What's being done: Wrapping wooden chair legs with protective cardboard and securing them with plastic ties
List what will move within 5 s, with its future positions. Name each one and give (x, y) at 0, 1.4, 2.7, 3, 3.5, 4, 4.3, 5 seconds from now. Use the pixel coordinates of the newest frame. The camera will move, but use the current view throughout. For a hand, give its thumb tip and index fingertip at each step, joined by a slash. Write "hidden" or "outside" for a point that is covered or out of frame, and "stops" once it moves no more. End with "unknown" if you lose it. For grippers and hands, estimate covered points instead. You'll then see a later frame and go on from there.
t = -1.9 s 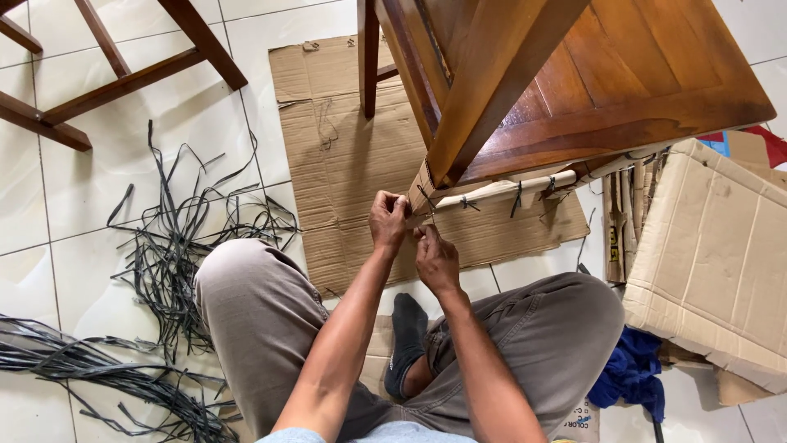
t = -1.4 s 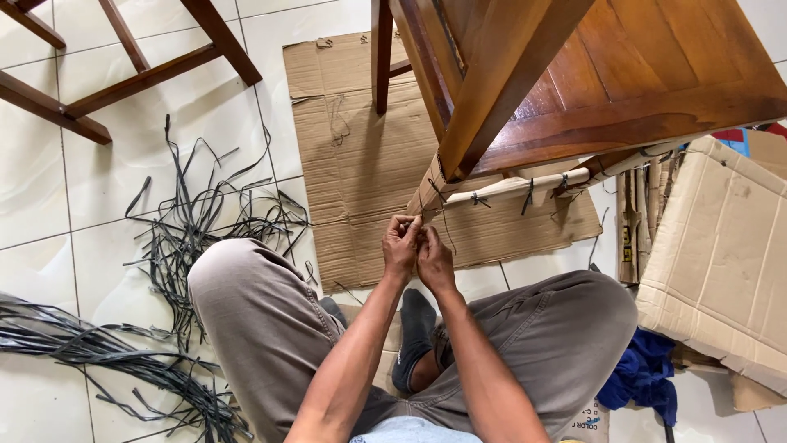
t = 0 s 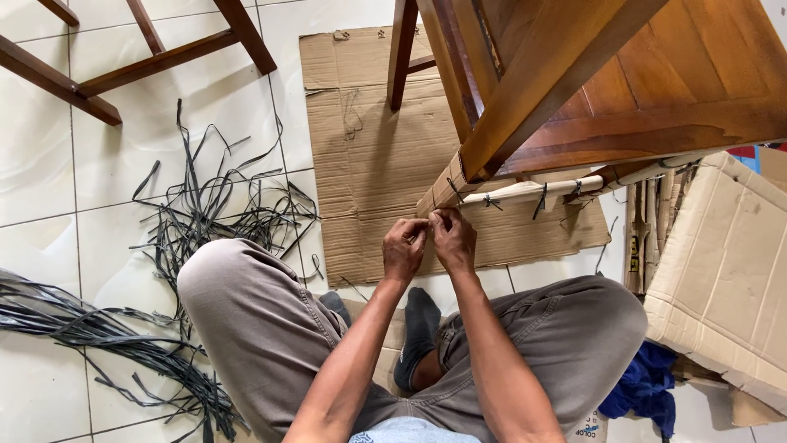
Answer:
black plastic tie: (430, 219) (436, 204) (435, 203) (434, 206) (436, 207) (433, 208) (430, 208) (438, 214)
left hand: (425, 230)/(429, 222) (433, 208)/(433, 208) (426, 210)/(430, 205) (424, 195)/(428, 194) (430, 196)/(430, 192) (427, 194)/(428, 194) (422, 193)/(421, 192) (377, 251)/(376, 248)
right hand: (433, 213)/(435, 216) (436, 213)/(439, 216) (434, 214)/(433, 211) (437, 209)/(442, 214) (439, 217)/(442, 224) (433, 221)/(433, 233) (424, 231)/(424, 242) (378, 269)/(381, 275)

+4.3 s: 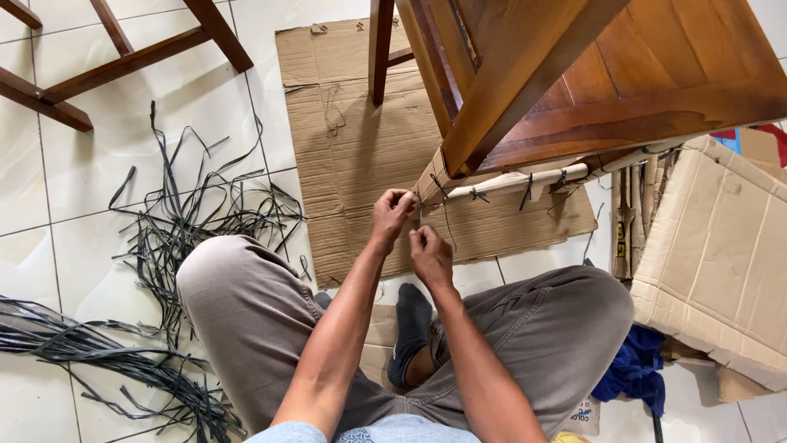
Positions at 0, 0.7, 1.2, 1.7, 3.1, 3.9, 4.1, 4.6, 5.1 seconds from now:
black plastic tie: (419, 209) (430, 221) stops
black plastic tie: hidden hidden hidden (281, 263) (323, 250) (413, 243) (428, 236) (429, 229) (429, 220)
left hand: (411, 194)/(411, 192) (370, 253)/(369, 251) (295, 277)/(285, 268) (288, 270)/(284, 263) (285, 237)/(285, 240) (411, 236)/(408, 232) (411, 230)/(408, 222) (418, 216)/(420, 203) (430, 195)/(440, 199)
right hand: (415, 233)/(415, 243) (370, 272)/(374, 278) (333, 292)/(338, 294) (332, 291)/(338, 292) (363, 254)/(365, 261) (419, 252)/(418, 257) (444, 256)/(444, 260) (456, 231)/(460, 236) (449, 240)/(444, 238)

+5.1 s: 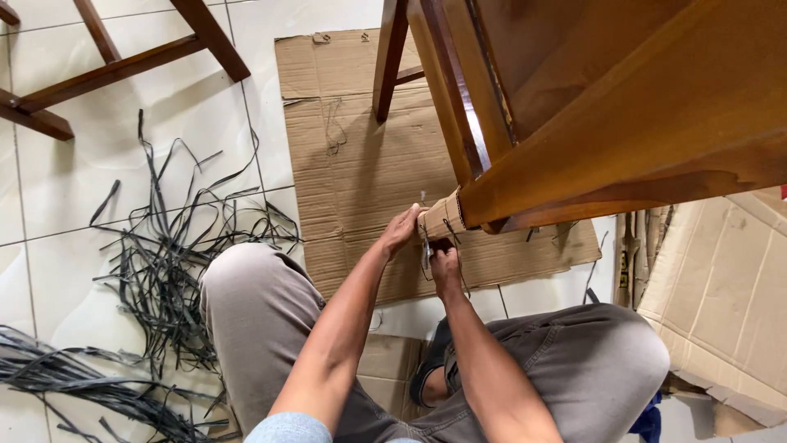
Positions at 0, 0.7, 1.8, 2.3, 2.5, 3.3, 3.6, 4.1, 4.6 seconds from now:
black plastic tie: (421, 229) (408, 230) (407, 268) (413, 252) stops
left hand: (422, 204)/(432, 208) (394, 225)/(398, 223) (410, 261)/(410, 253) (409, 260)/(410, 253) (409, 260)/(410, 251) (409, 248)/(411, 239) (407, 239)/(407, 238) (411, 247)/(409, 244) (412, 251)/(408, 245)
right hand: (441, 249)/(435, 247) (436, 252)/(436, 251) (399, 289)/(394, 285) (413, 248)/(417, 247) (412, 244)/(422, 246) (415, 252)/(417, 249) (418, 253)/(416, 252) (411, 251)/(422, 254) (417, 258)/(415, 254)

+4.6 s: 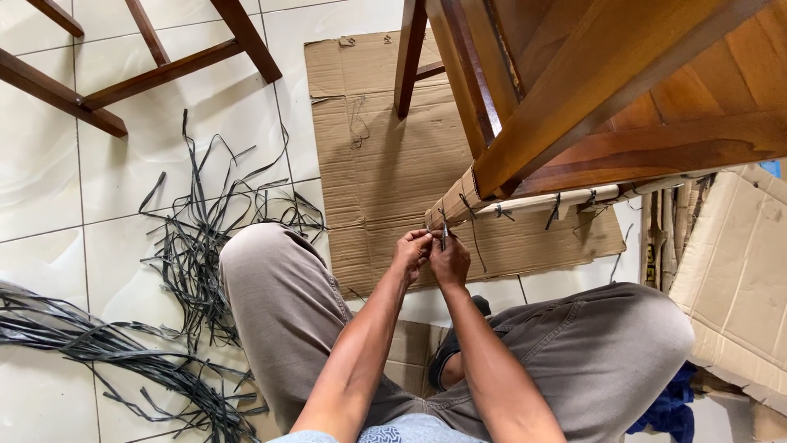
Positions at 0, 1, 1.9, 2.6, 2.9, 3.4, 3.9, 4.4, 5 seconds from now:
left hand: (430, 235)/(426, 231) (428, 228)/(424, 230) (417, 209)/(418, 212) (417, 215)/(417, 220) (430, 227)/(428, 231) (432, 232)/(430, 233) (433, 244)/(434, 237) (425, 242)/(430, 235) (427, 223)/(429, 223)

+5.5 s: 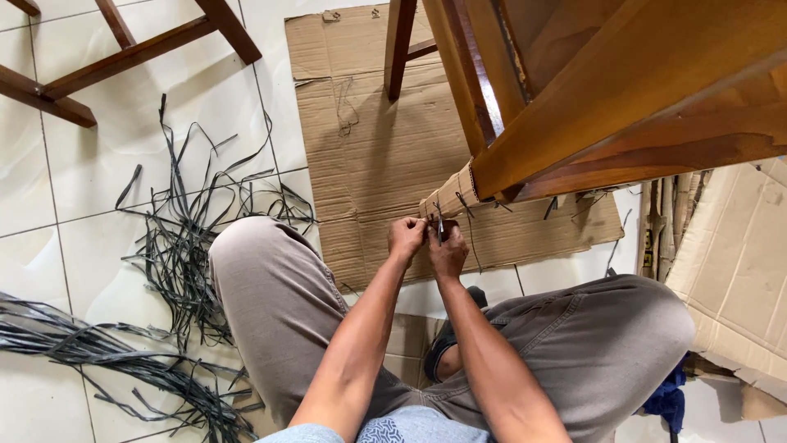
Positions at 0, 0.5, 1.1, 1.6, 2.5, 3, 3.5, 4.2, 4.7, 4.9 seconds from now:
wooden chair with cardboard-wrapped legs: (573, 91) (573, 91) (573, 91) (573, 91) (573, 91) (573, 91) (573, 91) (573, 91) (618, 7) (611, 9)
black plastic tie: (429, 220) (429, 218) (428, 220) (427, 221) (426, 222) (425, 215) (431, 198) stops
left hand: (422, 221)/(422, 224) (424, 221)/(423, 224) (421, 230)/(423, 221) (420, 228)/(421, 220) (420, 218)/(418, 217) (416, 208)/(415, 208) (407, 181)/(408, 180) (430, 37)/(429, 31) outside outside
right hand: (431, 228)/(441, 229) (433, 228)/(433, 228) (424, 223)/(432, 226) (425, 225)/(432, 224) (432, 230)/(445, 232) (429, 234)/(443, 238) (465, 218)/(470, 215) (578, 149)/(626, 89) (525, 105)/(557, 109) (521, 106)/(562, 94)

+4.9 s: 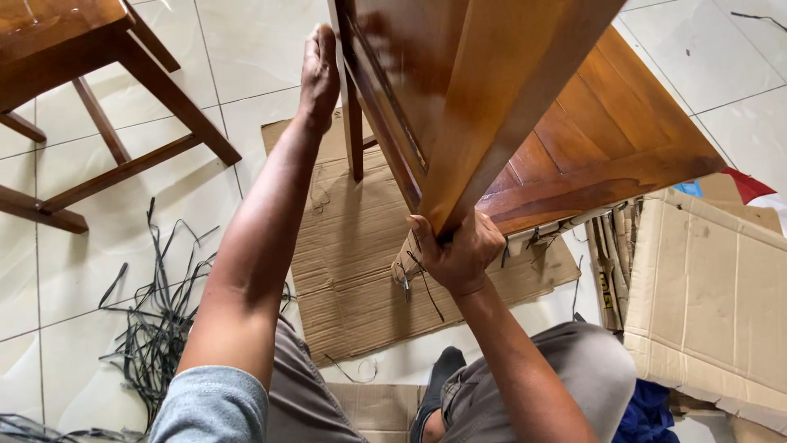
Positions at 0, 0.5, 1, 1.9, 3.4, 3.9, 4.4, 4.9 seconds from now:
wooden chair with cardboard-wrapped legs: (494, 123) (482, 108) (469, 84) (438, 102) (433, 119) (435, 118) (436, 124) (431, 132)
large flat cardboard sheet: (406, 226) (400, 221) (383, 212) (398, 221) (390, 222) (393, 219) (389, 218) (385, 213)
left hand: (321, 35)/(322, 24) outside outside/(321, 9) (307, 153)/(298, 145) (342, 216)/(332, 218) (347, 214)/(337, 208) (330, 210)/(332, 213) (309, 204)/(320, 208)
right hand: (414, 214)/(449, 200) (428, 203)/(455, 200) (501, 168)/(508, 154) (572, 155)/(565, 129) (584, 168)/(567, 134) (580, 161)/(564, 131) (582, 163)/(565, 134) (590, 166)/(561, 137)

